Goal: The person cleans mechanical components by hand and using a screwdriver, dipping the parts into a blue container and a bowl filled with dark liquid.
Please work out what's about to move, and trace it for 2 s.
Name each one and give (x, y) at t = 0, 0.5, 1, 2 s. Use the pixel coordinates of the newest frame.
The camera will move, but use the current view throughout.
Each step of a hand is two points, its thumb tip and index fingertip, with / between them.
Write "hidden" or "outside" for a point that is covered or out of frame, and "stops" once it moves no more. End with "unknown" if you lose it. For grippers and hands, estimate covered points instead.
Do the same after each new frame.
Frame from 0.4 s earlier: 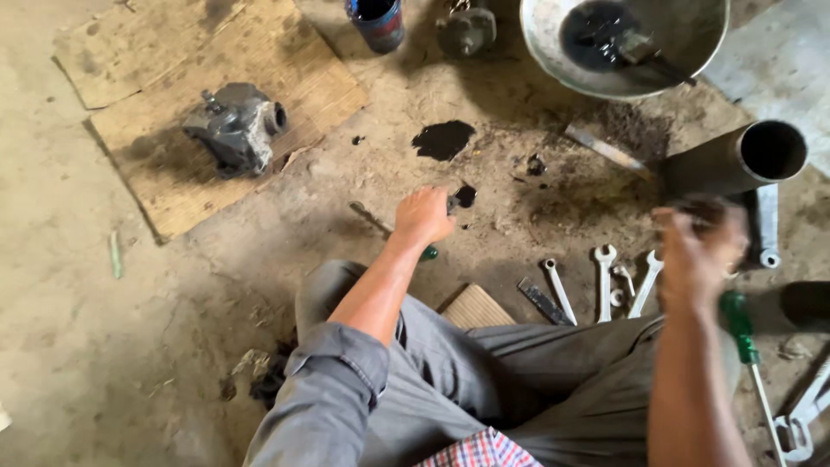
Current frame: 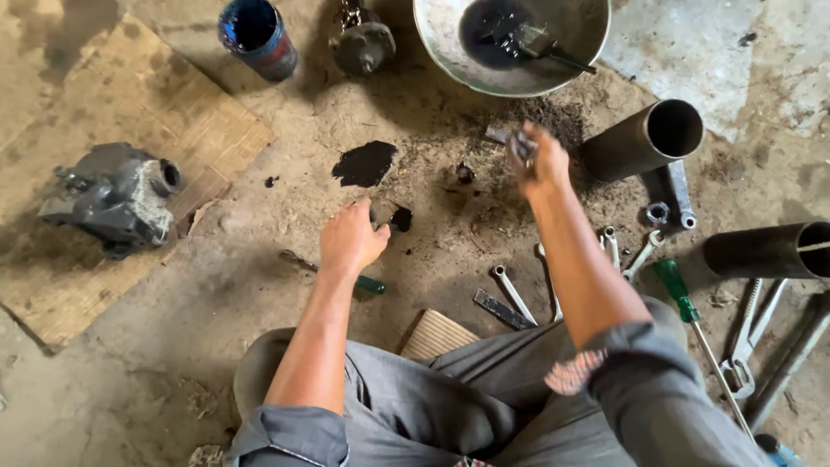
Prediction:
wide metal bowl: (511, 23) (508, 26) (489, 85) (459, 181)
small dark metal part: (520, 148) (525, 101) (526, 185) hidden
left hand: (387, 228)/(366, 209) (384, 223)/(366, 211) (385, 224)/(367, 211) (381, 227)/(378, 228)
right hand: (528, 129)/(530, 132) (536, 84)/(537, 86) (532, 165)/(535, 168) (534, 261)/(560, 253)

